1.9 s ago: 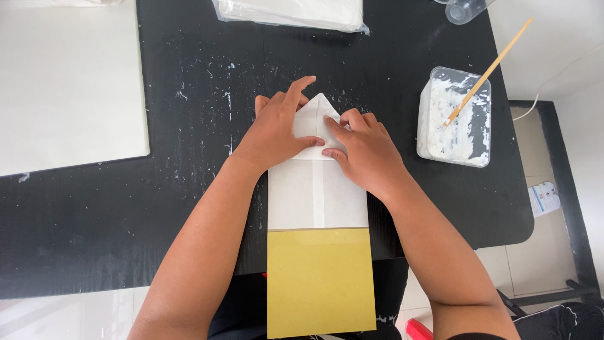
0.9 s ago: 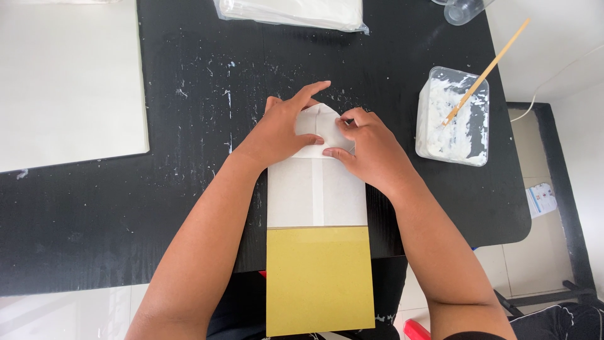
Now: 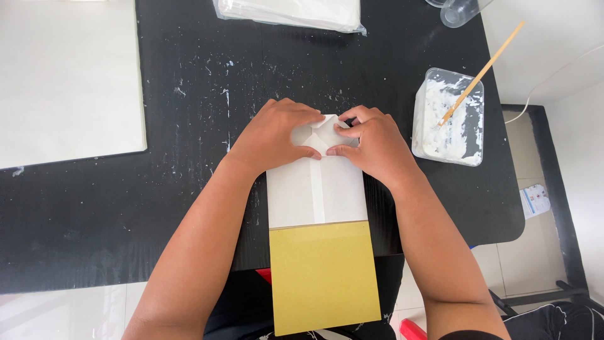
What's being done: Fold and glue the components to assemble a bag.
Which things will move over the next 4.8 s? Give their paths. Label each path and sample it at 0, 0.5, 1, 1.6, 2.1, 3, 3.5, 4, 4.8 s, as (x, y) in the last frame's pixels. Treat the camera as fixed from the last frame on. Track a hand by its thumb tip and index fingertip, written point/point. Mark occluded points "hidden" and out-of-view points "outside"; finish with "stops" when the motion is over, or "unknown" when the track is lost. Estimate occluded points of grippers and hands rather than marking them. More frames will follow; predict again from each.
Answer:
left hand: (321, 160)/(325, 120) (314, 159)/(316, 134) (310, 161)/(321, 137) (299, 153)/(282, 112) (316, 169)/(311, 135) (303, 158)/(304, 124) (309, 163)/(308, 135) (297, 152)/(285, 114) (305, 159)/(303, 125)
right hand: (331, 152)/(333, 134) (330, 150)/(334, 134) (328, 153)/(340, 117) (328, 151)/(319, 132) (325, 151)/(318, 133) (318, 156)/(317, 126) (325, 157)/(325, 121) (332, 149)/(335, 109) (314, 168)/(310, 130)

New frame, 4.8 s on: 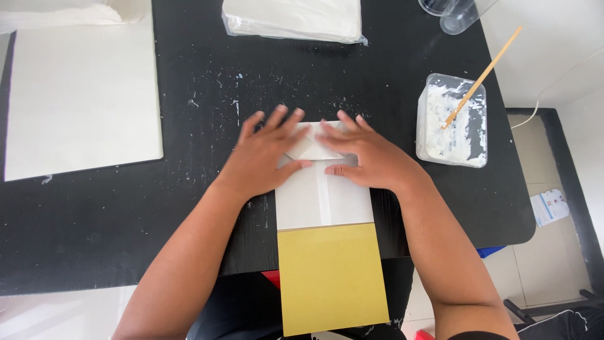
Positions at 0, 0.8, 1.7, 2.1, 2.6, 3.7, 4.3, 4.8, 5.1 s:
white paper bag: (323, 175) (323, 177) (324, 181) (328, 193) (324, 196) (375, 73) (354, 80) (384, 78) (458, 60)
yellow cardboard template: (327, 232) (326, 236) (325, 240) (336, 250) (322, 259) (278, 88) (263, 91) (279, 95) (260, 90)
left hand: (310, 164)/(308, 131) (312, 163)/(312, 148) (310, 174)/(304, 124) (308, 165)/(307, 131) (309, 159)/(304, 137) (216, 94)/(206, 82) (193, 92)/(180, 83) (203, 96)/(194, 86) (169, 93)/(151, 65)
right hand: (319, 172)/(315, 136) (332, 158)/(330, 149) (331, 169)/(333, 128) (333, 161)/(328, 138) (333, 168)/(330, 136) (440, 83)/(456, 85) (425, 85)/(421, 87) (455, 80)/(451, 88) (511, 82)/(531, 75)

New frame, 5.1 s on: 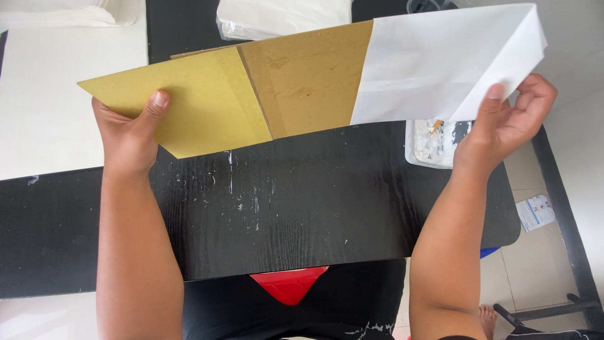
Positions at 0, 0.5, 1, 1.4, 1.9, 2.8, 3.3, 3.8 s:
white paper bag: (447, 66) (461, 55) (405, 33) (387, 33) (389, 33) (396, 42) (381, 36) (374, 29)
yellow cardboard template: (255, 93) (214, 46) (223, 42) (217, 44) (192, 36) (157, 39) (210, 55) (245, 122)
left hand: (164, 94)/(146, 66) (121, 63)/(124, 53) (147, 81)/(157, 71) (151, 83)/(154, 83) (138, 90)/(139, 92) (105, 89)/(115, 108) (133, 83)/(129, 87) (188, 174)/(162, 151)
right hand: (497, 87)/(517, 81) (480, 93)/(505, 73) (387, 60)/(433, 52) (368, 69)/(404, 58) (332, 67)/(338, 45) (325, 39)/(344, 22) (345, 50)/(351, 38) (381, 50)/(377, 31)

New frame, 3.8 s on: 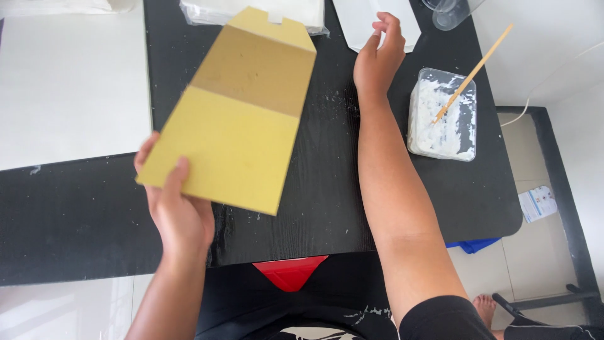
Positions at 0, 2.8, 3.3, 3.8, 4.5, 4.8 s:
yellow cardboard template: (241, 110) (282, 165) stops
white paper sheet: (71, 83) (71, 83) (71, 83) (71, 83) (19, 78) (31, 73)
left hand: (184, 163)/(156, 140) (226, 190)/(223, 175) (145, 156)/(133, 126) (103, 139)/(90, 103) (87, 139)/(81, 114) (70, 145)/(79, 110)

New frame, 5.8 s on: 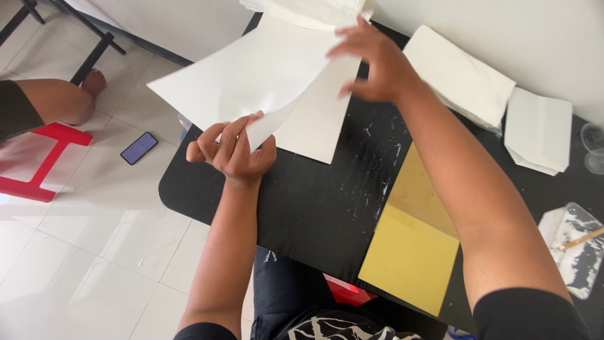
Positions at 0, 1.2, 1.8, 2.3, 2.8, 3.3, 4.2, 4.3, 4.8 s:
yellow cardboard template: (425, 221) (425, 221) (425, 221) (419, 219) (423, 215) (385, 159) (416, 223) stops
white paper sheet: (260, 76) (492, 247) (493, 199) (587, 227) outside (542, 185) (446, 174) (445, 173) (440, 175)
left hand: (250, 134)/(256, 132) (417, 189)/(416, 194) (402, 163)/(398, 127) (433, 159)/(444, 133) (437, 138)/(444, 136) (346, 101)/(343, 93) (446, 151)/(447, 148) (447, 155)/(445, 150) (442, 153)/(437, 150)
right hand: (345, 76)/(331, 51) (573, 304)/(577, 290) (602, 213)/outside outside outside outside (489, 201)/(495, 184) (488, 200)/(493, 181) (486, 199)/(490, 181)

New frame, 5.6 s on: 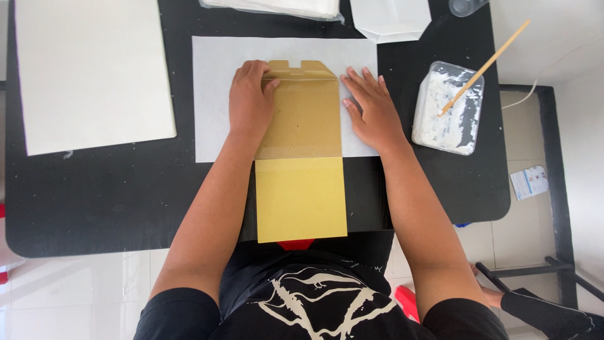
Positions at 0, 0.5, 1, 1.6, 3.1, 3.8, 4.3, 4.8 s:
white paper sheet: (286, 98) (286, 98) (286, 98) (286, 98) (286, 98) (285, 100) (288, 100) (270, 99)
left hand: (271, 82)/(269, 77) (276, 86)/(269, 68) (277, 86)/(269, 69) (277, 86)/(268, 62) (320, 133)/(307, 81) (321, 133)/(306, 81) (320, 135)/(306, 80) (316, 127)/(301, 80)
right hand: (348, 99)/(342, 76) (348, 99)/(342, 76) (345, 100)/(341, 79) (345, 101)/(343, 79) (344, 100)/(355, 72) (344, 101)/(365, 71) (361, 97)/(393, 64) (339, 103)/(344, 67)

